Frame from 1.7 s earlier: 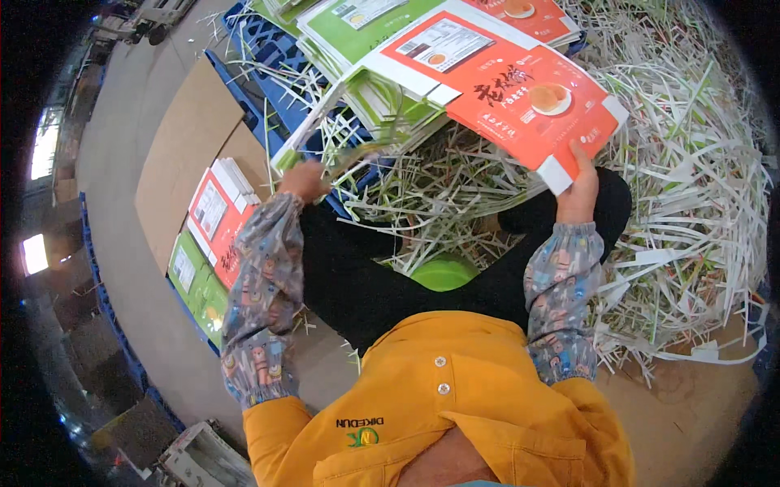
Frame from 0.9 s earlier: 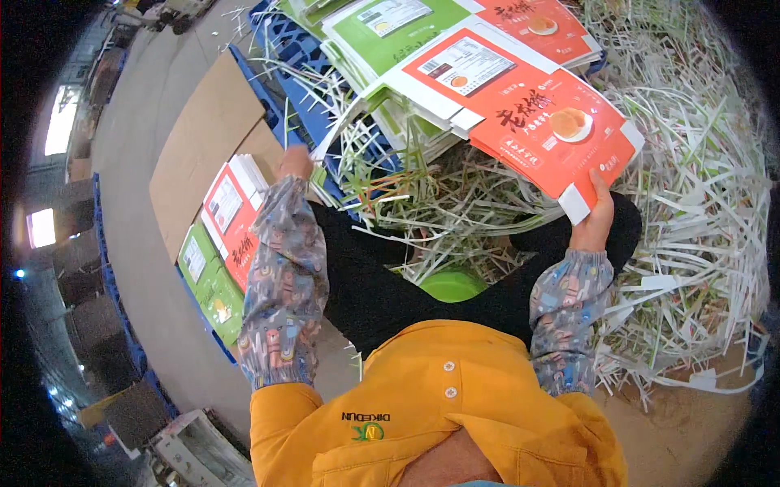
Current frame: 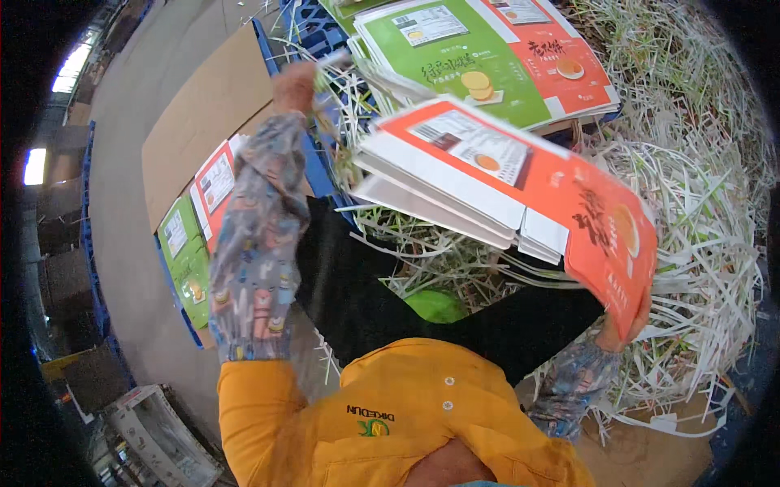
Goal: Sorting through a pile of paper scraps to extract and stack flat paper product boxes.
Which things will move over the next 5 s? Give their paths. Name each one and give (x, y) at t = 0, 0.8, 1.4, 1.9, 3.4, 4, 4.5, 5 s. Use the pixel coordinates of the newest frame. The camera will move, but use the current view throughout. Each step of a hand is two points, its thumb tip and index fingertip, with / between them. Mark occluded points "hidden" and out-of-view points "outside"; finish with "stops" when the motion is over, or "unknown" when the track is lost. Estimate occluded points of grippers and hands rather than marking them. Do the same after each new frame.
red flat box bundle: (536, 189) (458, 139) (457, 147) (461, 145) (373, 185) (373, 195) (378, 191) (328, 186)
bunch of white paper trim strips: hidden hidden hidden hidden (468, 169) (491, 153) (541, 83) (512, 93)
left hand: (292, 75)/(293, 71) (436, 189)/(438, 182) (418, 193)/(422, 186) (408, 188)/(410, 172) (296, 238)/(303, 213) (289, 246)/(294, 221) (285, 257)/(292, 229) (237, 255)/(244, 225)
right hand: (640, 284)/(631, 260) (478, 231)/(468, 233) (574, 195)/(565, 203) (571, 204)/(558, 197) (470, 174)/(468, 193) (493, 177)/(489, 191) (565, 56)/(554, 64) (563, 48)/(560, 54)

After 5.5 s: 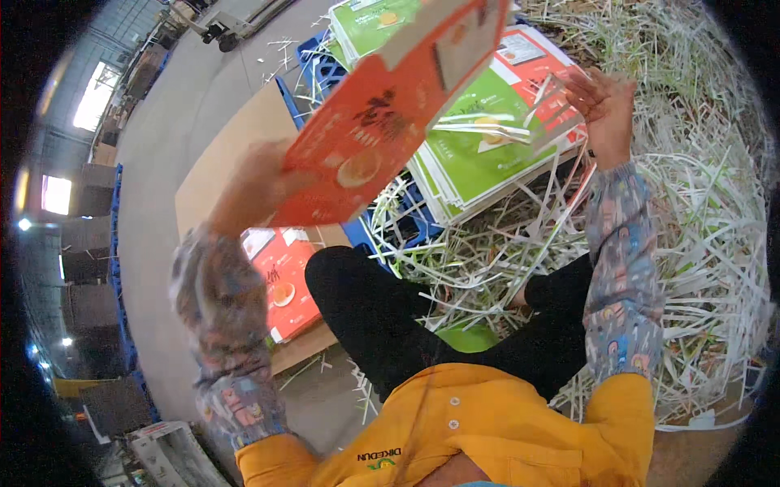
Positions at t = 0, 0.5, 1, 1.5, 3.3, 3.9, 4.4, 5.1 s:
red flat box bundle: (390, 116) (447, 132) (439, 132) (284, 167) (269, 273) stops
green flat box bundle: (475, 128) (475, 128) (475, 128) (475, 128) (475, 128) (475, 128) (475, 128) (387, 151)
left hand: (316, 179)/(321, 160) (398, 148)/(389, 135) (391, 162)/(379, 145) (289, 225)/(282, 216) (315, 244)/(306, 237) (455, 214)/(453, 206) (461, 211)/(458, 213) (460, 204)/(462, 192)
right hand: (623, 80)/(586, 72) (496, 101)/(490, 72) (491, 99)/(494, 84) (315, 79)/(306, 63) (480, 165)/(482, 147) (483, 245)/(481, 244) (490, 201)/(489, 201) (487, 174)/(480, 176)

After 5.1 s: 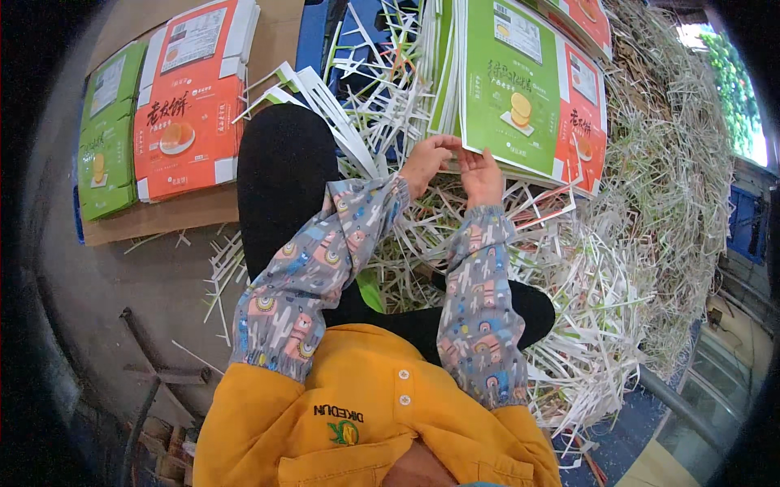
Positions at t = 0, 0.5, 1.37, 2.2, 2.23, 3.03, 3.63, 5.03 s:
green flat box bundle: (512, 83) (512, 85) (511, 87) (512, 86) (512, 86) (481, 129) (470, 136) (494, 133)
red flat box bundle: (583, 116) (583, 116) (581, 115) (585, 117) (585, 116) (567, 138) (564, 149) (571, 173)
left hand: (451, 154)/(459, 145) (443, 161)/(447, 148) (439, 161)/(443, 152) (451, 166)/(454, 155) (452, 165)/(455, 154) (441, 166)/(439, 158) (435, 194)/(433, 183) (456, 167)/(452, 151)
right hand: (488, 147)/(479, 141) (481, 158)/(476, 155) (499, 151)/(493, 151) (489, 164)/(484, 163) (491, 163)/(485, 162) (464, 209)/(458, 197) (464, 218)/(460, 206) (468, 232)/(471, 234)

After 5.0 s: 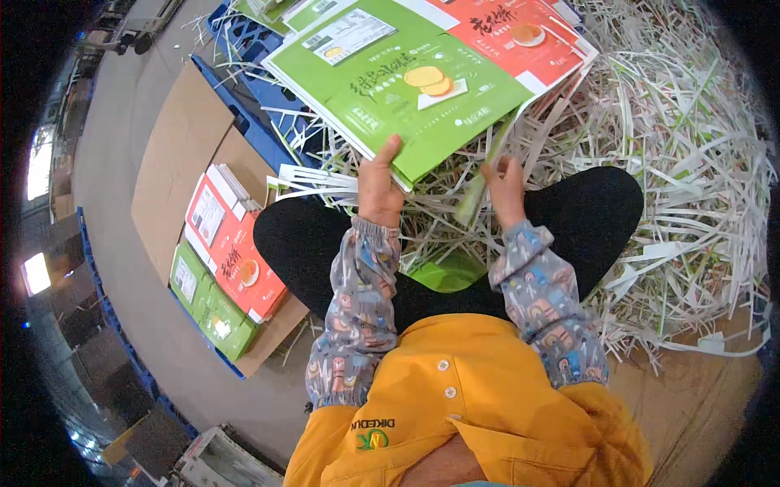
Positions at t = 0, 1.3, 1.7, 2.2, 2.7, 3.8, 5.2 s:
green flat box bundle: (392, 83) (439, 102) (435, 102) (432, 101) (440, 104) (435, 106) (440, 114)
red flat box bundle: (506, 27) (537, 48) (538, 49) (539, 53) (542, 45) (529, 33) (497, 17)
left hand: (395, 136)/(392, 125) (369, 223)/(377, 232) (467, 208)/(430, 171) (476, 209)/(470, 207) (387, 225)/(381, 224) (312, 158)/(311, 157) (256, 103)/(244, 104)
right hand: (490, 162)/(498, 161) (519, 126)/(510, 120) (514, 128)/(504, 122) (506, 129)/(497, 124) (526, 128)/(517, 122) (547, 131)/(535, 127) (560, 144)/(542, 140)

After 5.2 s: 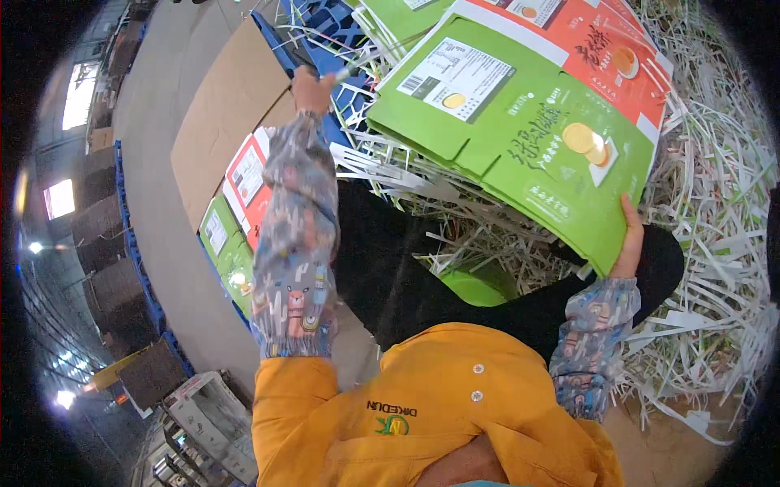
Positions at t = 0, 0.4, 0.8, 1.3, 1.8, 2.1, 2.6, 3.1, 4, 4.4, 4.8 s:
green flat box bundle: (518, 134) (477, 132) (444, 128) (432, 124) (407, 135) (410, 137) (357, 188) (285, 223) (483, 64) (485, 63) (432, 29)
red flat box bundle: (595, 51) (601, 69) (580, 72) (571, 54) (566, 76) (556, 67) (559, 61) (563, 88) stops
left hand: (327, 76)/(313, 74) (453, 188)/(465, 177) (417, 188)/(420, 174) (425, 191)/(420, 172) (353, 199)/(355, 182) (356, 203)/(360, 186) (274, 278)/(275, 240) (224, 290)/(216, 252) (371, 94)/(348, 67) (405, 99)/(380, 76) (342, 140)/(337, 127)
right hand: (626, 197)/(609, 187) (534, 217)/(531, 199) (614, 161)/(606, 155) (580, 130)/(584, 125) (604, 148)/(615, 149) (531, 88)/(545, 63) (476, 62)/(472, 41) (505, 57)/(510, 50) (555, 45)/(548, 8) (545, 51)/(554, 29) (417, 2)/outside

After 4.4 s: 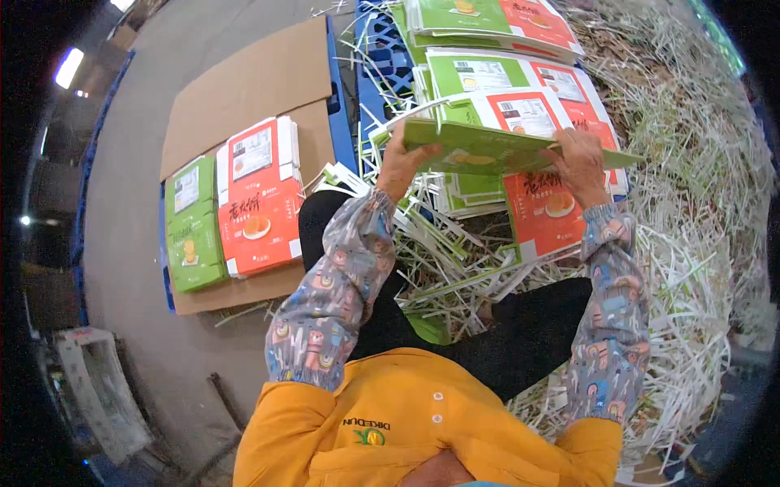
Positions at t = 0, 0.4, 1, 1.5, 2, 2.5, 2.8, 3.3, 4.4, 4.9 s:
green flat box bundle: (494, 146) (471, 108) (227, 184) (256, 198) (175, 181) (188, 232) (193, 236) (200, 219) stops
red flat box bundle: (539, 180) (539, 180) (539, 180) (539, 180) (539, 180) (539, 180) (539, 180) (539, 180) (562, 186) (534, 198)
left hand: (435, 146)/(424, 121) (375, 153)/(374, 142) (252, 243)/(250, 240) (265, 243)/(260, 240) (142, 207)/(135, 191) (196, 272)/(195, 270) (200, 270)/(199, 270) (209, 268)/(198, 273) (352, 158)/(347, 142) (476, 207)/(477, 206)
right hand: (546, 151)/(558, 139) (505, 89)/(518, 74) (309, 143)/(303, 130) (427, 191)/(432, 186) (429, 202)/(433, 197) (453, 229)/(458, 223) (453, 238)/(456, 232) (467, 240)/(471, 235) (563, 253)/(563, 252) (521, 260)/(525, 251)

